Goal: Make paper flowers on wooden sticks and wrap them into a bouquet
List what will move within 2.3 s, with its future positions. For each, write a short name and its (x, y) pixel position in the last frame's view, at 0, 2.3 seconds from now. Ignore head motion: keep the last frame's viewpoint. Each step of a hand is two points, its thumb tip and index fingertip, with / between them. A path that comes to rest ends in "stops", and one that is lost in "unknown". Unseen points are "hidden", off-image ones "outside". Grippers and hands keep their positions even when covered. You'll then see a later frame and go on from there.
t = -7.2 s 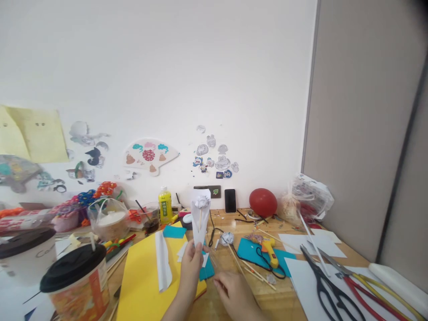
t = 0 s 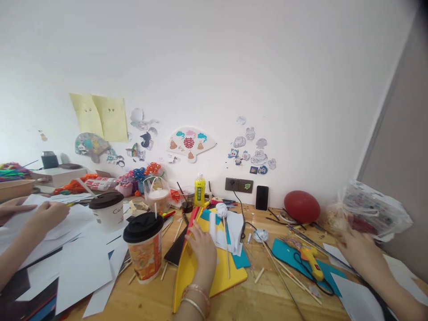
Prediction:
yellow-topped stack of colored paper: (207, 266) (217, 238)
long metal ruler: (314, 243) (338, 251)
large white paper sheet: (364, 301) outside
right hand: (343, 239)/(340, 239) outside

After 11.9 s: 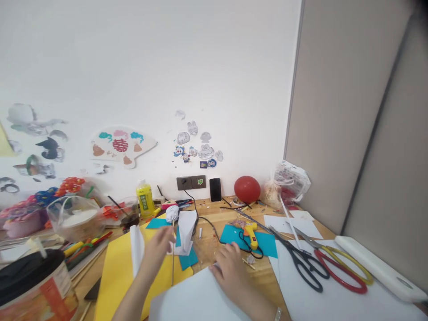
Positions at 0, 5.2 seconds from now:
large white paper sheet: (197, 301) outside
left hand: (185, 234)/(184, 238) outside
right hand: (212, 265)/(214, 267) outside

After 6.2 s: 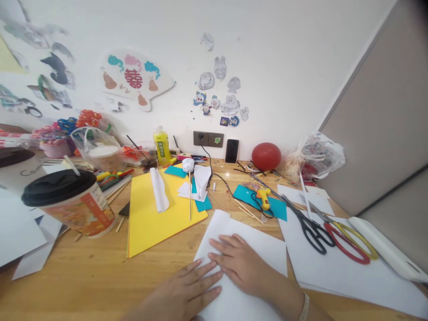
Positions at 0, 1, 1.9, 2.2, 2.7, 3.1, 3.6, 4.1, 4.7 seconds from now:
large white paper sheet: (241, 272) (238, 271) (244, 263) (238, 258) (238, 258) (238, 254) (238, 257) (236, 256) (235, 259)
left hand: outside/(224, 293) (205, 316)/(223, 302) (219, 300)/(233, 296) (221, 308)/(232, 275) (229, 309)/(234, 269) (230, 294)/(234, 260) (205, 277)/(216, 249) (225, 306)/(221, 254) (230, 299)/(241, 275)
right hand: (222, 267)/(208, 257) (212, 235)/(203, 223) unknown

